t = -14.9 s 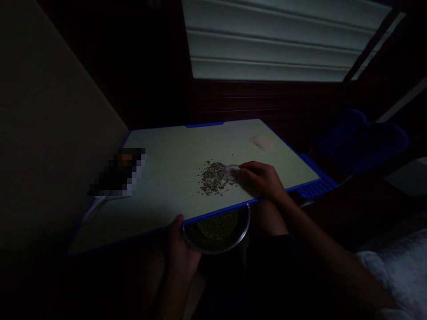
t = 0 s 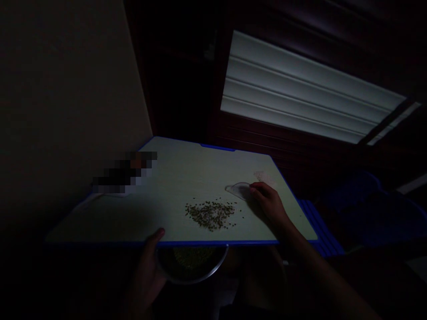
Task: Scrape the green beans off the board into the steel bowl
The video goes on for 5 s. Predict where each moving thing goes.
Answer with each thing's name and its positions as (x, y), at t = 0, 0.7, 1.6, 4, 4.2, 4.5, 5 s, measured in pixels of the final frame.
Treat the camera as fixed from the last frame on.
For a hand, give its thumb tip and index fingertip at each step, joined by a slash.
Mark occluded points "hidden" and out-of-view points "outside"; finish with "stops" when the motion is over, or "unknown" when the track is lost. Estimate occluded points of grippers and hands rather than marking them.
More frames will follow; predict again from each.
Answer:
clear plastic scraper: (239, 190) (248, 210) (255, 215) (241, 228) (250, 221) (248, 219) (242, 223)
steel bowl: (192, 261) (203, 264) hidden (203, 277) (202, 275) (201, 274) (203, 278)
left hand: (165, 230)/(167, 226) (181, 235)/(184, 230) unknown
right hand: (252, 189)/(249, 188) (262, 208)/(260, 210) (268, 214)/(270, 215) (256, 224)/(258, 227) (262, 218)/(262, 220) (258, 217)/(258, 218) (253, 220)/(252, 219)

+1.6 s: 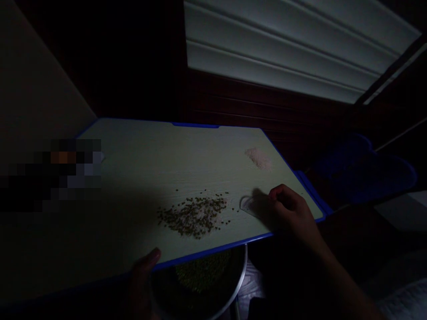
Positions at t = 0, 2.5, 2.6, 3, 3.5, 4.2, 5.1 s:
clear plastic scraper: (254, 205) (239, 225) (248, 214) (246, 213) (239, 219) (236, 224) (245, 201)
right hand: (270, 202)/(272, 203) (258, 220)/(259, 221) (263, 210)/(264, 212) (258, 209)/(257, 209) (253, 214)/(251, 211) (253, 217)/(252, 216) (259, 199)/(257, 195)

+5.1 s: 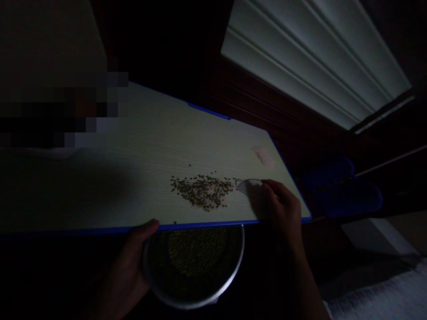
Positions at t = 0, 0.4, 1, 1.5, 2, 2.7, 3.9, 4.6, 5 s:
clear plastic scraper: (250, 188) (248, 192) (243, 200) (240, 202) (238, 207) (240, 203) (238, 202) (236, 206) (230, 212)
right hand: (265, 187)/(261, 186) (266, 191)/(262, 189) (260, 197)/(256, 196) (256, 200)/(251, 198) (254, 202)/(251, 200) (256, 200)/(251, 199) (254, 201)/(249, 198) (251, 205)/(246, 203) (249, 210)/(244, 208)

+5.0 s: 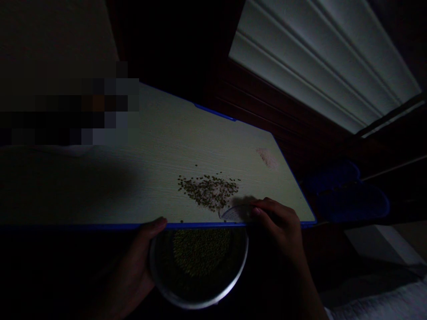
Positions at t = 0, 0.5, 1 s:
clear plastic scraper: (236, 212) (212, 209) (197, 215)
steel bowl: (199, 263) (197, 263) (189, 263)
left hand: (170, 220)/(171, 214) (171, 219)/(170, 221) (160, 219)/(156, 227)
right hand: (254, 212)/(250, 210) (236, 207)/(230, 202) (221, 209)/(211, 207)

